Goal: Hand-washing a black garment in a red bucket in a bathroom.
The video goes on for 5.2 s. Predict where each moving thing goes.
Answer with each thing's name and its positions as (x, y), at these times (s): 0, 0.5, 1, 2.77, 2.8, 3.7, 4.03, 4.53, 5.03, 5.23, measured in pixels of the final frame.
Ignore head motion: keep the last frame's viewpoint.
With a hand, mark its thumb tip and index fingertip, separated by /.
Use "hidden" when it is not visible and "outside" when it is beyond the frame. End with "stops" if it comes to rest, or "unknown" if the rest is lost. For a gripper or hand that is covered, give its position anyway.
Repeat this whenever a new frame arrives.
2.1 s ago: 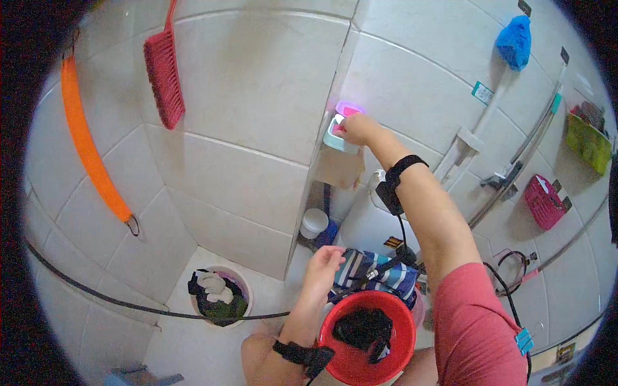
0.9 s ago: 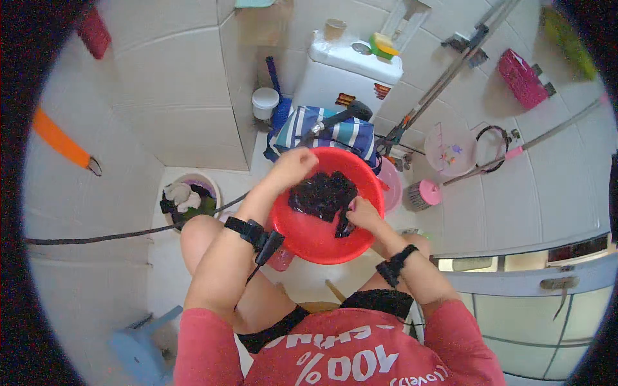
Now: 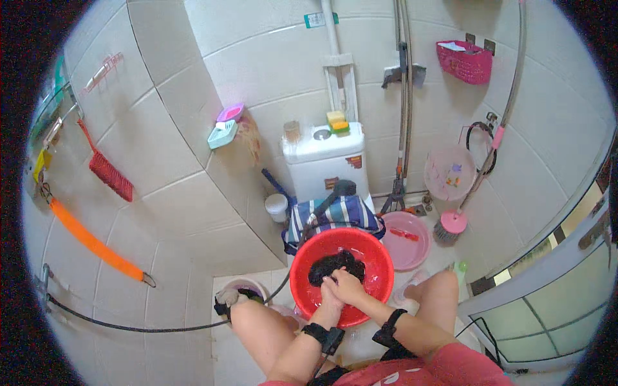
pink soap bar: hidden hidden hidden hidden hidden hidden hidden (338, 266) (338, 277) (351, 255)
small black garment: (331, 277) (340, 261) (345, 270) hidden hidden (338, 274) (349, 277) (350, 275) stops
left hand: (321, 269)/(340, 265) (329, 264)/(341, 257) (337, 267)/(349, 259) (333, 272)/(342, 266) (340, 270)/(351, 264) (337, 270)/(350, 261) (341, 272)/(353, 266) (340, 271)/(350, 266) (341, 270)/(349, 263) (346, 268)/(357, 260)
right hand: (327, 280)/(334, 280) (336, 262)/(335, 259) (346, 262)/(345, 260) (333, 267)/(334, 266) (338, 264)/(339, 263) (338, 264)/(339, 265) (344, 260)/(345, 261) (339, 267)/(335, 266) (332, 269)/(330, 268) (355, 250)/(351, 254)

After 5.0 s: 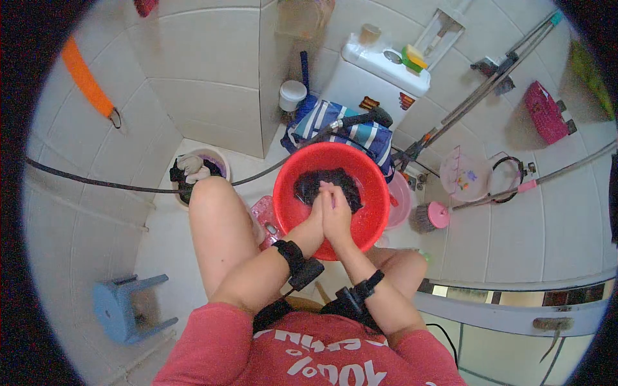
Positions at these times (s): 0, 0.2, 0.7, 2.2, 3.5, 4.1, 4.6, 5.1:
pink soap bar: (333, 202) (354, 187) hidden hidden hidden hidden hidden (319, 186)
small black garment: (348, 207) (350, 207) (375, 199) (384, 202) stops
black garment with gray patch: (319, 184) (319, 184) (319, 184) (323, 200) (329, 190) (345, 200) (339, 205) (341, 205)
left hand: (336, 195)/(347, 192) (343, 196)/(357, 194) (351, 183)/(358, 191) (308, 181)/(309, 184) (312, 171)/(318, 179) (312, 188)/(325, 186) (319, 186)/(334, 184) (310, 186)/(326, 184)
right hand: (334, 190)/(330, 188) (362, 184)/(355, 185) (383, 191)/(385, 186) (340, 196)/(339, 195) (342, 191)/(344, 181) (320, 184)/(322, 183) (317, 190)/(317, 185) (311, 184)/(318, 180)

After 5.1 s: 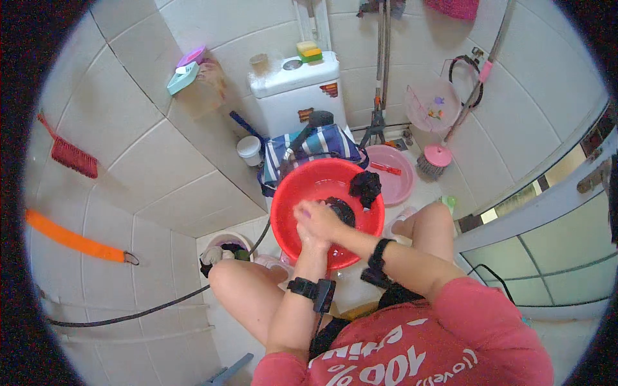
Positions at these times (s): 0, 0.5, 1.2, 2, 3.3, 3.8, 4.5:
pink soap bar: (305, 212) hidden hidden hidden (331, 189) hidden hidden
black garment with gray patch: (339, 212) (344, 225) (331, 216) (311, 211) (314, 195) (307, 214) (312, 222)
left hand: (298, 217)/(308, 207) (307, 210)/(320, 200) (278, 215)/(291, 211) (312, 207)/(324, 198) (326, 216)/(335, 215) (302, 204)/(312, 193) (317, 204)/(328, 193)
right hand: (297, 215)/(302, 208) (311, 203)/(315, 202) (344, 171)/(339, 174) (309, 205)/(313, 203) (326, 170)/(318, 172) (315, 196)/(315, 193) (323, 201)/(321, 198)

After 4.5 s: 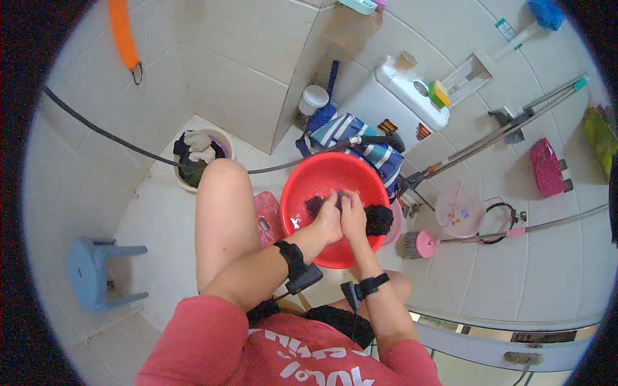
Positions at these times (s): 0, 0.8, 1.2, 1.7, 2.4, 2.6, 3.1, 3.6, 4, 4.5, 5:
pink soap bar: hidden (356, 197) hidden hidden (387, 201) (383, 204) hidden hidden hidden hidden (356, 195)
black garment with gray patch: (320, 205) (320, 210) (322, 211) (352, 206) (350, 193) (355, 192) (339, 202) (351, 207) (352, 209) (316, 232) (339, 216)
left hand: (338, 195)/(354, 197) (342, 199)/(355, 200) (340, 198)/(354, 198) (337, 189)/(350, 193) (308, 178)/(319, 185) (319, 186)/(333, 193) (316, 178)/(342, 181) (317, 186)/(336, 187) (329, 193)/(342, 189) (352, 198)/(364, 196) (338, 194)/(350, 196)
right hand: (346, 199)/(344, 194) (350, 197)/(347, 195) (352, 194)/(354, 190) (373, 196)/(371, 195) (392, 171)/(386, 177) (395, 169)/(387, 176) (359, 201)/(363, 204) (328, 190)/(331, 185) (329, 198)/(331, 189) (354, 197)/(356, 192) (347, 186)/(349, 184)

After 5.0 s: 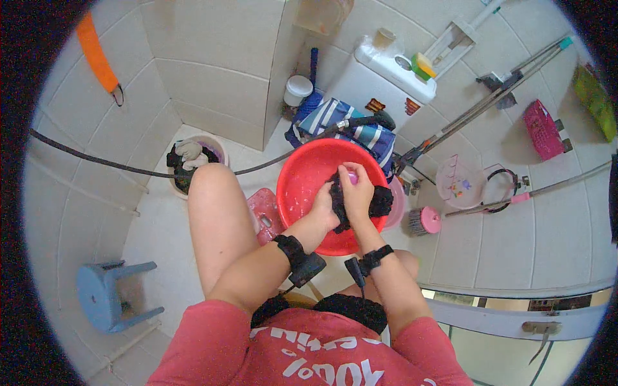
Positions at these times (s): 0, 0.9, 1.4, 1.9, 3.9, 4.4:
pink soap bar: (352, 179) (354, 179) (355, 180) (390, 160) outside hidden
black garment with gray patch: (339, 203) (342, 210) (331, 198) (328, 184) (336, 201) (324, 198)
left hand: (335, 181)/(348, 181) (338, 184)/(353, 184) (322, 171)/(338, 171) (321, 158)/(337, 165) (326, 158)/(337, 172) (315, 191)/(328, 190)
right hand: (343, 171)/(345, 168) (340, 176)/(340, 173) (349, 181)/(344, 171) (390, 155)/(387, 149) (366, 180)/(356, 182) (346, 189)/(334, 193)

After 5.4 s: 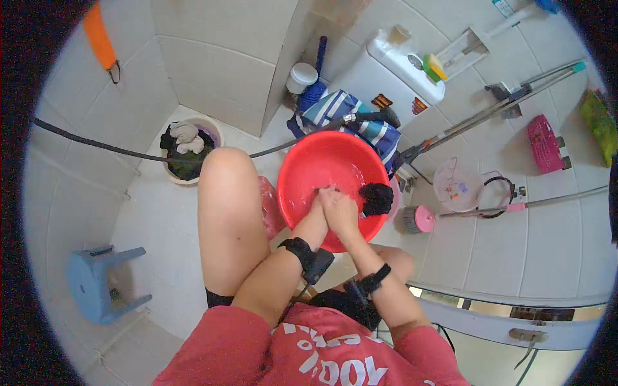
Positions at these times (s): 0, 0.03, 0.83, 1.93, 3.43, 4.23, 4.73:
black garment with gray patch: (320, 192) (320, 193) (323, 195) (331, 202) (337, 201) (333, 199) hidden
left hand: (336, 186)/(346, 187) (338, 187)/(346, 187) (333, 189)/(342, 194) (318, 181)/(329, 184) (324, 180)/(339, 186) (330, 185)/(337, 187) (327, 191)/(336, 192)
right hand: (327, 191)/(330, 198) (329, 188)/(333, 196) (339, 185)/(339, 196) (327, 197)/(330, 194) (352, 182)/(346, 189) (333, 182)/(338, 186) (332, 180)/(331, 188)

